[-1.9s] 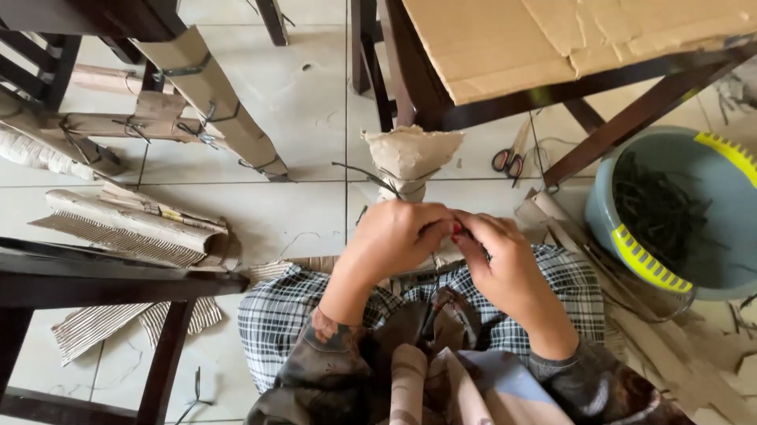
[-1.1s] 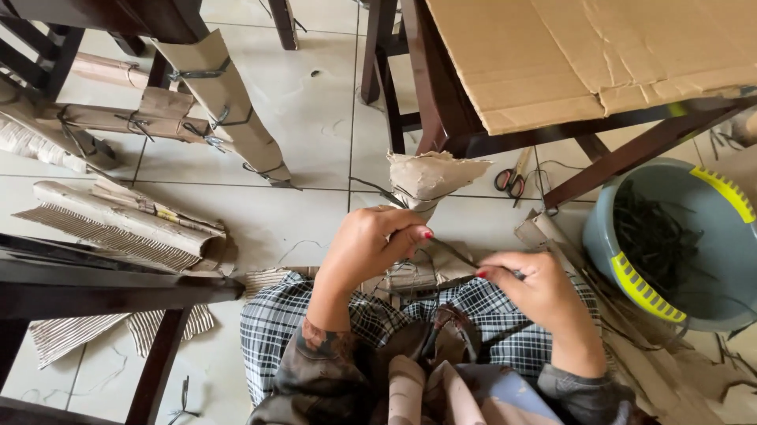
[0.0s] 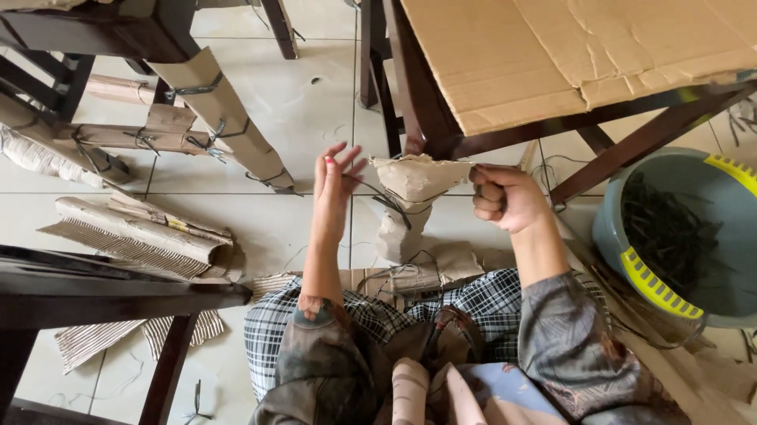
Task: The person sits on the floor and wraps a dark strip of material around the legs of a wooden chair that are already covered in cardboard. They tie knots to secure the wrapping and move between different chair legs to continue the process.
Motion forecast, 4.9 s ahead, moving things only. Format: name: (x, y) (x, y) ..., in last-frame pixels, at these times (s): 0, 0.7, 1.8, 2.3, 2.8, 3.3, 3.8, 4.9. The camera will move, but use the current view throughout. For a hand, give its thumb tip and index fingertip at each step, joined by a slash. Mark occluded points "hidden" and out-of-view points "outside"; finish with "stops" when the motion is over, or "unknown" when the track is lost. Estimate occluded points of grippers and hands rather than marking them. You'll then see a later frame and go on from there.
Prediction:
dark plastic tying strip: (468, 165) (383, 147) (369, 173) (418, 199) (419, 195) (438, 200) (456, 202) (409, 182)
left hand: (329, 158)/(343, 145) (335, 160)/(341, 147) (333, 191)/(335, 197) (432, 240)/(426, 239) (399, 186)/(415, 180) (411, 179)/(420, 185) (438, 200)/(447, 191) (403, 192)/(382, 146)
right hand: (480, 167)/(492, 181) (482, 185)/(485, 156) (407, 208)/(396, 160) (415, 202)/(419, 202) (419, 200)/(416, 201) (468, 198)/(476, 192) (396, 228)/(398, 228) (420, 187)/(416, 191)

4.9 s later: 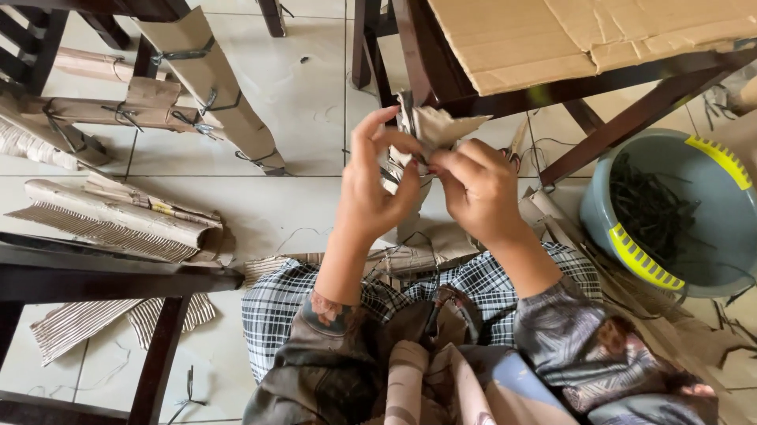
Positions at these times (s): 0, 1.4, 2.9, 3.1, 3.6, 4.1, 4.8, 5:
left hand: (414, 162)/(395, 112) (379, 112)/(380, 124) (414, 148)/(401, 128) (409, 162)/(386, 118) (409, 152)/(391, 138) (412, 155)/(385, 123) (415, 157)/(407, 144) (414, 154)/(420, 149)
right hand: (430, 157)/(426, 162) (447, 159)/(454, 169) (436, 149)/(421, 146) (439, 149)/(422, 146) (436, 147)/(422, 148) (429, 151)/(423, 153) stops

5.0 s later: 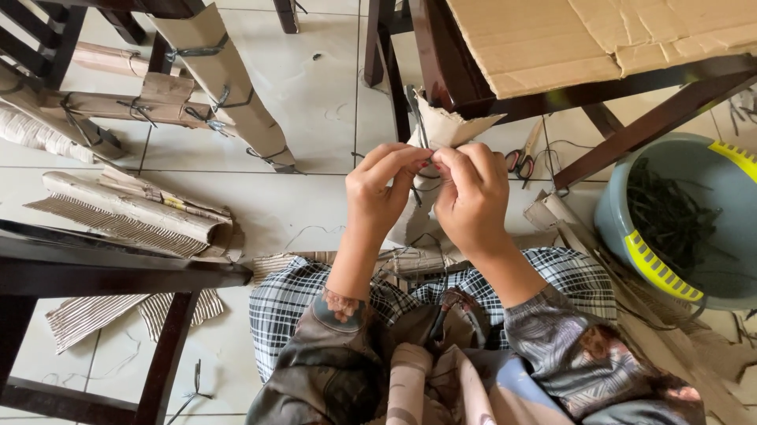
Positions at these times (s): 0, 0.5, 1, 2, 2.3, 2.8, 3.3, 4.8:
dark plastic tying strip: (426, 146) (426, 151) (424, 152) (429, 158) stops
dark plastic tying strip: (446, 279) (446, 279) (446, 279) (446, 279) (446, 279) (446, 279) (459, 275) (466, 227)
left hand: (424, 157)/(430, 152) (421, 149)/(425, 160) (439, 167)/(436, 165) (401, 152)/(407, 156) (402, 127)/(410, 130) (393, 224)/(380, 197) (427, 205)/(413, 167) (408, 248)/(408, 256)
right hand: (441, 155)/(438, 158) (439, 160)/(434, 161) (439, 155)/(436, 162) (439, 164)/(444, 170) (471, 164)/(473, 170) (459, 254)/(454, 256) (453, 260)/(451, 257) (482, 205)/(478, 214)

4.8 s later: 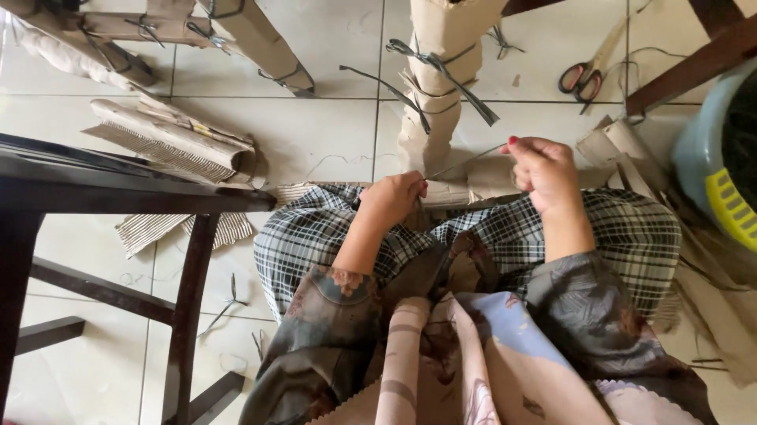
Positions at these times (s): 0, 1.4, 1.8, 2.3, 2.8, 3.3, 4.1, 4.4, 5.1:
dark plastic tying strip: (467, 161) (475, 137) (478, 105) (474, 131) (451, 140) (400, 132) (399, 132) (386, 131) (458, 169)
left hand: (423, 183)/(423, 191) (394, 184)/(386, 173) (393, 182)/(384, 173) (394, 188)/(384, 178) (396, 185)/(388, 174) (394, 188)/(385, 178) (397, 146)/(389, 145) (367, 135)/(365, 132) (370, 178)/(377, 181)
right hand: (508, 135)/(503, 145) (506, 122)/(497, 119) (502, 78)/(494, 82) (484, 140)/(489, 143) (452, 157)/(460, 151) (465, 150)/(464, 158) (462, 163)/(467, 165) (465, 149)/(462, 148) (469, 169)/(463, 165)

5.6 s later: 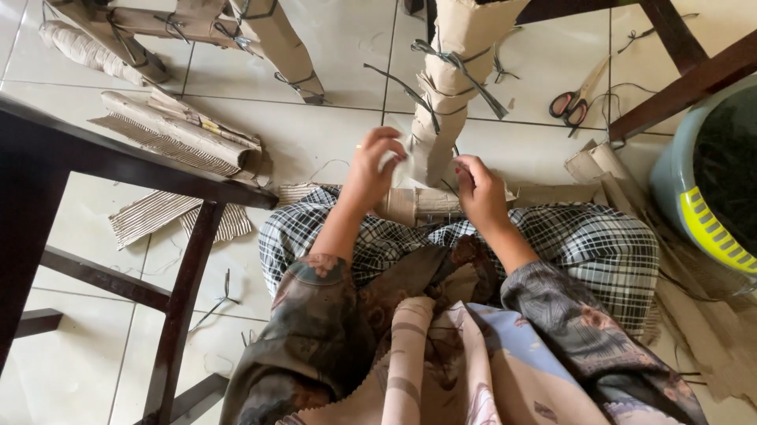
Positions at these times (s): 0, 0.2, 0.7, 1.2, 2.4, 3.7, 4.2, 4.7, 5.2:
dark plastic tying strip: (408, 156) (460, 180) (416, 127) (418, 144) (432, 161) (434, 149) (428, 147) (430, 148) (423, 152)
left hand: (400, 157)/(403, 155) (436, 174)/(435, 175) (414, 135)/(406, 117) (412, 144)/(407, 132) (442, 156)/(450, 150) (431, 154)/(429, 155) (428, 156)/(429, 155) (406, 137)/(417, 140) (404, 131)/(411, 139)
right hand: (459, 172)/(453, 160) (457, 179)/(453, 163) (433, 164)/(456, 146) (423, 149)/(448, 145) (423, 176)/(421, 171) (433, 149)/(441, 154) (441, 149)/(435, 147) (482, 162)/(472, 150) (430, 172)/(434, 190)

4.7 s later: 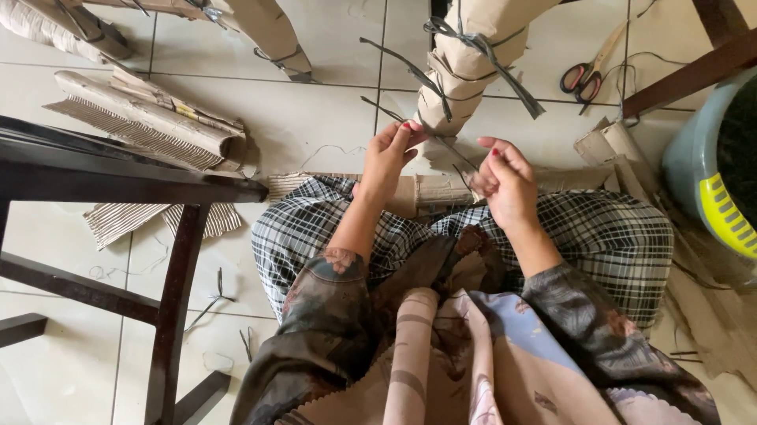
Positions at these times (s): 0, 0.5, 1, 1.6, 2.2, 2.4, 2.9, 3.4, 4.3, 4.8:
dark plastic tying strip: (435, 138) (427, 143) (437, 132) (436, 133) (429, 127) (420, 124) (424, 130) (425, 134) (422, 150) (419, 157)
left hand: (407, 125)/(419, 129) (405, 118)/(412, 126) (397, 109)/(406, 122) (436, 143)/(435, 149) (429, 131)/(429, 136) (420, 132)/(400, 100) (415, 141)/(390, 90) (422, 137)/(385, 119) (411, 155)/(393, 128) (412, 150)/(395, 135)
right hand: (493, 154)/(482, 140) (437, 168)/(441, 188) (459, 149)/(465, 156) (426, 156)/(424, 163) (431, 137)/(430, 136) (435, 136)/(427, 137) (430, 137)/(430, 137) (433, 137)/(428, 141) (424, 148)/(428, 145) (424, 157)/(423, 151)

